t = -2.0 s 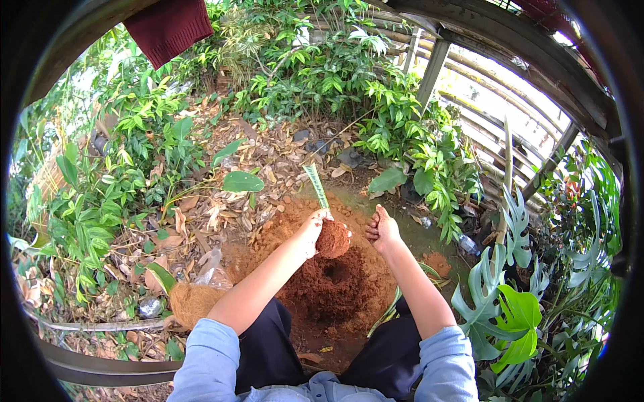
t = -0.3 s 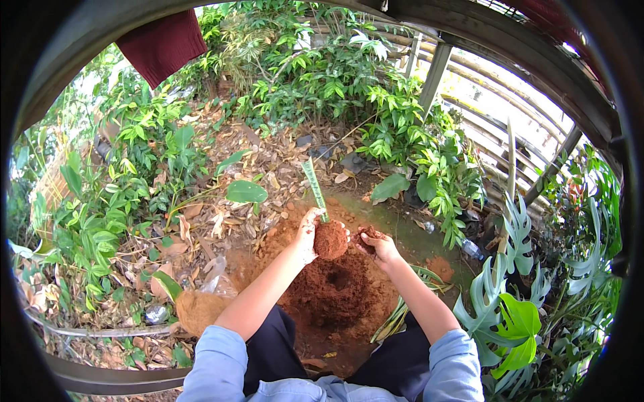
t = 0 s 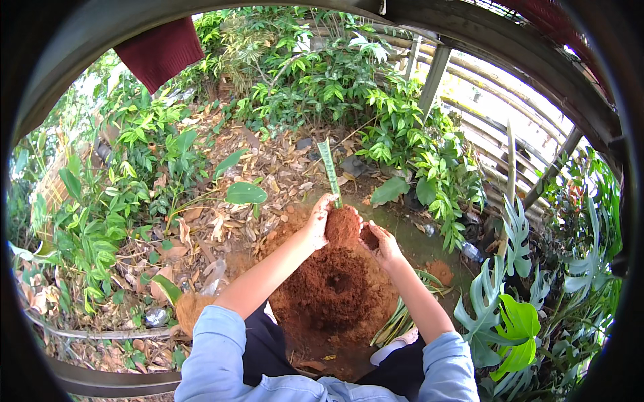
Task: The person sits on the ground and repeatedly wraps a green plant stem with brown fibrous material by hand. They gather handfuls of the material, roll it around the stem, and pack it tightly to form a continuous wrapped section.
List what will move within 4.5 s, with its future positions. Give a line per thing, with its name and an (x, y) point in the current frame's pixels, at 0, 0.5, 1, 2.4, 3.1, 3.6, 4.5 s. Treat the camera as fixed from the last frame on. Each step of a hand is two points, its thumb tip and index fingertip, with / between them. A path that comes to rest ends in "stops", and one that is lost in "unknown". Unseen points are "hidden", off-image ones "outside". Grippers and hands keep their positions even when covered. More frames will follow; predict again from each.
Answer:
green leaf cutting with brown soil ball: (341, 223) (338, 248) (334, 277) (354, 275) (348, 275) (345, 269) (351, 250)
handful of brown fibrous soil: (369, 237) (367, 266) (376, 276) hidden hidden hidden hidden
left hand: (333, 195)/(351, 209) (326, 233)/(348, 236) (332, 259)/(354, 260) (347, 264)/(357, 265) (340, 260)/(351, 262) (342, 253)/(365, 257) (340, 237)/(361, 244)
right hand: (370, 228)/(365, 226) (374, 256)/(369, 252) (390, 267)/(378, 262) (380, 267)/(369, 258) (366, 265)/(355, 262) (356, 262)/(348, 261) (366, 250)/(366, 237)

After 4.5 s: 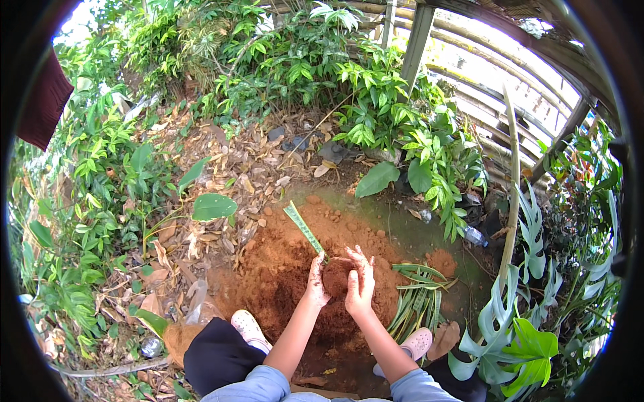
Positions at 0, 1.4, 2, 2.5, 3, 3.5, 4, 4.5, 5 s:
green leaf cutting with brown soil ball: (333, 269) (321, 278) (303, 286) (297, 288) (304, 288) (299, 287) (324, 287) (325, 284) (305, 301)
left hand: (320, 252)/(346, 257) (305, 255)/(326, 253) (290, 264)/(305, 255) (287, 265)/(305, 263) (284, 265)/(307, 268) (291, 271)/(317, 292) (321, 273)/(339, 285) (316, 272)/(330, 267) (297, 289)/(306, 297)
right hand: (351, 271)/(350, 253) (311, 298)/(320, 273) (298, 292)/(302, 270) (298, 290)/(300, 270) (307, 289)/(303, 276) (292, 305)/(291, 295) (323, 305)/(320, 297) (318, 305)/(323, 287) (299, 322)/(299, 310)

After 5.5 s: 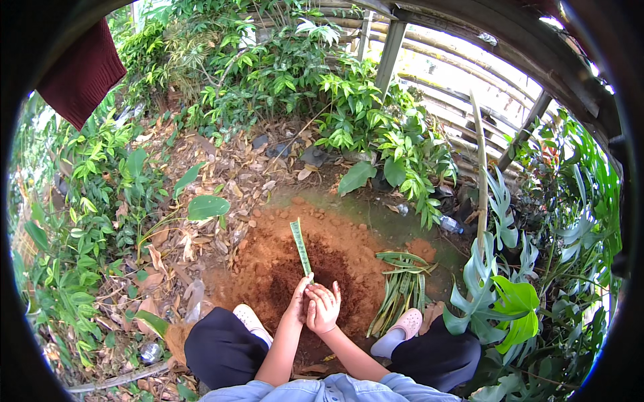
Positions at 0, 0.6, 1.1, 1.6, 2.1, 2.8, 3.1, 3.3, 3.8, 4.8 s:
green leaf cutting with brown soil ball: (310, 285) (317, 286) (324, 293) (320, 293) (323, 291) (321, 290) (322, 290) (318, 287) (301, 293) (280, 298)
left hand: (306, 275)/(313, 285) (309, 272)/(337, 282) (315, 274)/(331, 278) (321, 282)/(332, 282) (305, 273)/(329, 278) (303, 272)/(321, 280) (302, 271)/(319, 278) (301, 271)/(320, 276) (282, 276)/(302, 280) (267, 288)/(280, 288)
right hand: (312, 300)/(308, 291) (317, 295)/(315, 286) (335, 292)/(332, 279) (323, 301)/(324, 284) (337, 285)/(337, 274) (326, 292)/(329, 279) (334, 285)/(331, 277) (326, 287)/(329, 272) (327, 276)/(323, 274) (310, 292)/(300, 282)

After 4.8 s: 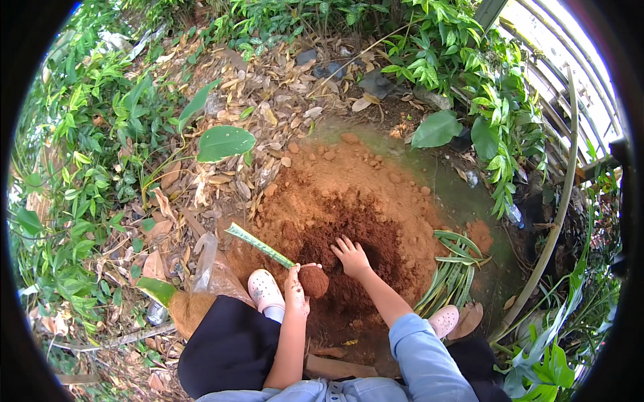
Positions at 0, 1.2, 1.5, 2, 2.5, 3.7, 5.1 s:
right hand: (346, 260)/(336, 245) (362, 272)/(369, 248) (344, 299)/(352, 256) (355, 266)/(352, 248) (349, 249)/(365, 232) (355, 258)/(362, 240) (365, 265)/(364, 249)

